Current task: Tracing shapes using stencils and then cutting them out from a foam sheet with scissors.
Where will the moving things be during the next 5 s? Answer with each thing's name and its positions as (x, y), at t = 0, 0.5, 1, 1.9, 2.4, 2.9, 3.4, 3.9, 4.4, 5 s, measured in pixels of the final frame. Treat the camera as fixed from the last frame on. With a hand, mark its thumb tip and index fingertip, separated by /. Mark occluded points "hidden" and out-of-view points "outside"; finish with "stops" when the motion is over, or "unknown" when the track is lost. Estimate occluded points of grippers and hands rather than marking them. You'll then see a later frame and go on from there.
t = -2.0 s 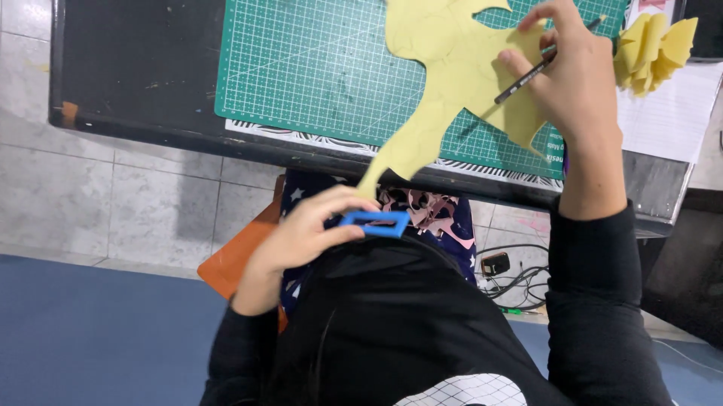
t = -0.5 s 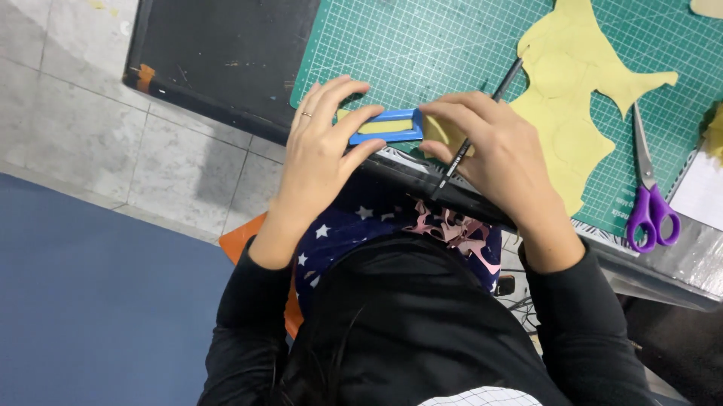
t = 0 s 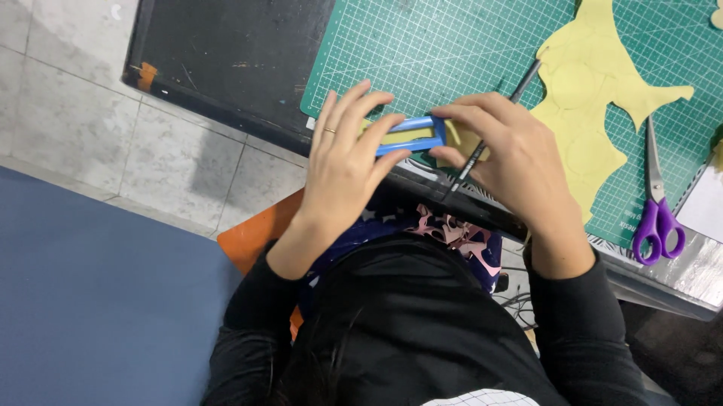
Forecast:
blue rectangular stencil: (407, 135) (412, 132) (413, 131) (415, 132) (415, 132) (415, 132) (415, 132) (380, 110) (375, 114) (621, 19)
black pencil: (495, 126) (506, 120) (508, 119) (561, 135) (502, 162) (473, 154) (506, 147) (709, 187) outside (673, 1)
left hand: (410, 150)/(401, 118) (412, 150)/(402, 118) (412, 149)/(404, 118) (412, 147)/(407, 122) (412, 148)/(407, 124) (415, 152)/(407, 126) (415, 147)/(410, 123) (384, 128)/(366, 100) (374, 134)/(360, 102) (601, 33)/outside
right hand: (433, 149)/(441, 110) (441, 144)/(449, 105) (441, 144)/(450, 106) (488, 122)/(534, 119) (446, 137)/(468, 146) (418, 140)/(447, 139) (457, 127)/(477, 123) (705, 178)/(706, 152) (709, 174)/outside (689, 51)/(719, 24)

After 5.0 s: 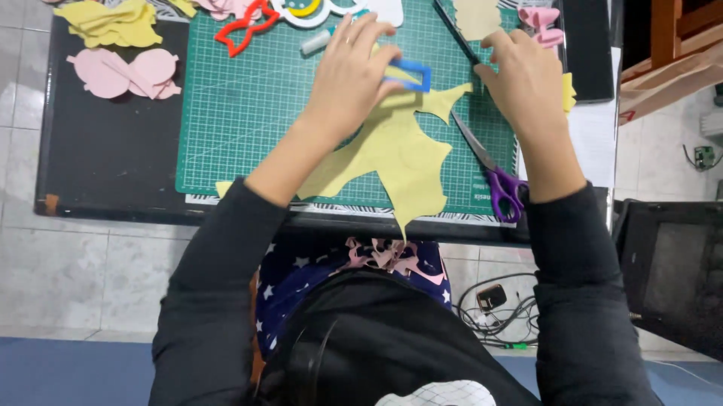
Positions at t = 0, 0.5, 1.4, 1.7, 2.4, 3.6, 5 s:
yellow foam sheet: (386, 133) (386, 133) (386, 133) (408, 140) (411, 158) (402, 167) (415, 177)
black pencil: (461, 39) (494, 71) stops
purple-handled scissors: (491, 168) (503, 167) (510, 219) (502, 216) (502, 194) (453, 259) (462, 265)
right hand: (485, 72)/(490, 49) (519, 206)/(521, 179) (473, 230)/(483, 224) (465, 228)/(474, 223) (458, 214)/(474, 208) (435, 314)/(431, 276) (435, 310)/(445, 283)

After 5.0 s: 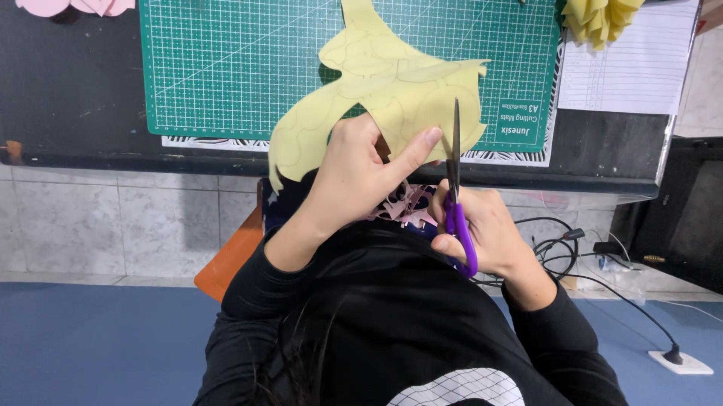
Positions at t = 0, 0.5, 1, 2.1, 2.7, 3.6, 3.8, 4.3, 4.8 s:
yellow foam sheet: (390, 86) (384, 69) (389, 68) (378, 68) (377, 109) (376, 121) (371, 123) (370, 117) (371, 114)
purple-handled scissors: (454, 194) (457, 185) (459, 188) (471, 185) (461, 184) (464, 185) (463, 185) (465, 183) (472, 182)
left hand: (434, 140)/(426, 143) (440, 149)/(420, 108) (442, 148)/(425, 109) (442, 128)/(428, 127) (442, 143)/(441, 171) (448, 131)/(437, 194) (447, 137)/(435, 194) (445, 129)/(438, 193) (440, 154)/(447, 152)
right hand: (425, 247)/(440, 221) (432, 244)/(439, 209) (431, 239)/(447, 218) (451, 254)/(447, 214) (450, 242)/(420, 206) (454, 244)/(415, 206) (442, 233)/(412, 201) (444, 233)/(428, 211) (460, 241)/(437, 217)

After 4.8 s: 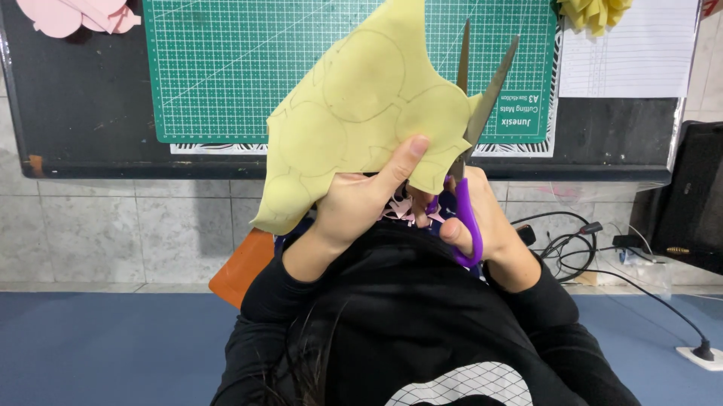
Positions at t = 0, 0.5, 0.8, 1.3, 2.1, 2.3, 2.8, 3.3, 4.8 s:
yellow foam sheet: (356, 113) (354, 111) (350, 109) (356, 106) (355, 97) (356, 94) (353, 91) (357, 86) (366, 74)
purple-handled scissors: (459, 175) (461, 177) (460, 181) (461, 176) (466, 183) (466, 180) (468, 184) (468, 182) (475, 183)
left hand: (421, 148)/(431, 146) (415, 151)/(427, 145) (418, 154)/(409, 126) (424, 153)/(414, 115) (414, 152)/(411, 111) (419, 156)/(415, 111) (410, 153)/(411, 107) (427, 147)/(415, 108) (419, 154)/(416, 126)
right hand: (446, 233)/(429, 212) (446, 234)/(438, 218) (440, 243)/(440, 222) (445, 245)/(433, 208) (454, 251)/(443, 215) (461, 250)/(442, 212) (457, 253)/(455, 226) (452, 248)/(449, 218) (462, 248)/(467, 221)

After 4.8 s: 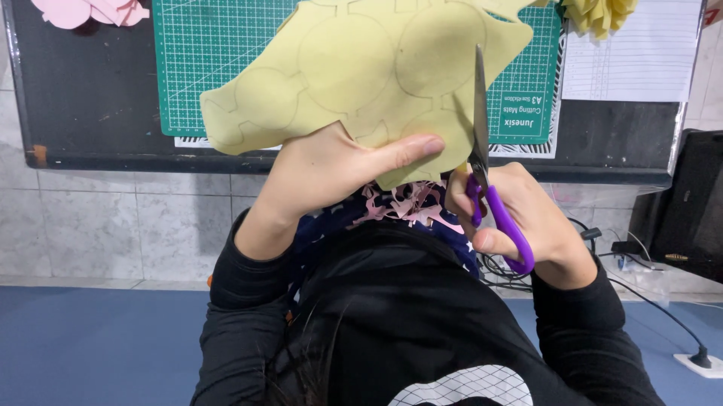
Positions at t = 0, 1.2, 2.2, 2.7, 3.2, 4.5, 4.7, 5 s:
yellow foam sheet: (378, 70) (391, 58) (403, 59) (420, 66) (420, 66) (427, 70) (422, 80) (415, 98)
left hand: (429, 151)/(427, 124) (427, 145)/(419, 117) (430, 153)/(420, 120) (435, 148)/(422, 111) (432, 155)/(421, 115) (436, 137)/(419, 125) (442, 145)/(430, 106) (441, 162)/(429, 121)
right hand: (470, 247)/(474, 221) (468, 253)/(482, 220) (483, 258)/(500, 221) (495, 255)/(490, 216) (488, 255)/(512, 218) (497, 250)/(499, 218) (477, 247)/(458, 210) (453, 247)/(427, 179)

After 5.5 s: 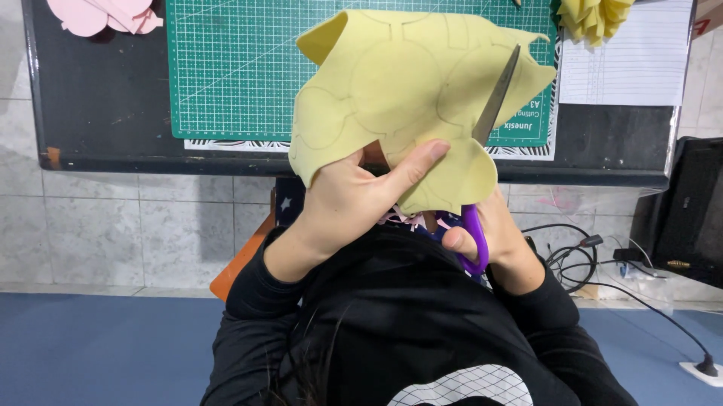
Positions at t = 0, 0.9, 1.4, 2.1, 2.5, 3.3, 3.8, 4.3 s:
yellow foam sheet: (409, 99) (410, 100) (419, 84) (412, 96) (417, 112) (427, 122) (449, 112) (421, 91)
purple-handled scissors: (470, 178) (470, 179) (474, 177) (484, 152) (480, 150) (486, 156) (499, 149) (499, 138)
left hand: (437, 162)/(433, 131) (436, 164)/(435, 129) (409, 104)/(414, 61) (427, 126)/(393, 75) (437, 149)/(392, 105) (319, 189)/(355, 127) (394, 94)/(431, 86) (439, 112)/(428, 66)
right hand: (447, 239)/(423, 208) (447, 234)/(428, 209) (446, 229)/(427, 173) (448, 215)/(443, 197) (412, 217)/(404, 202) (453, 213)/(447, 201) (462, 214)/(452, 184) (463, 220)/(454, 176)

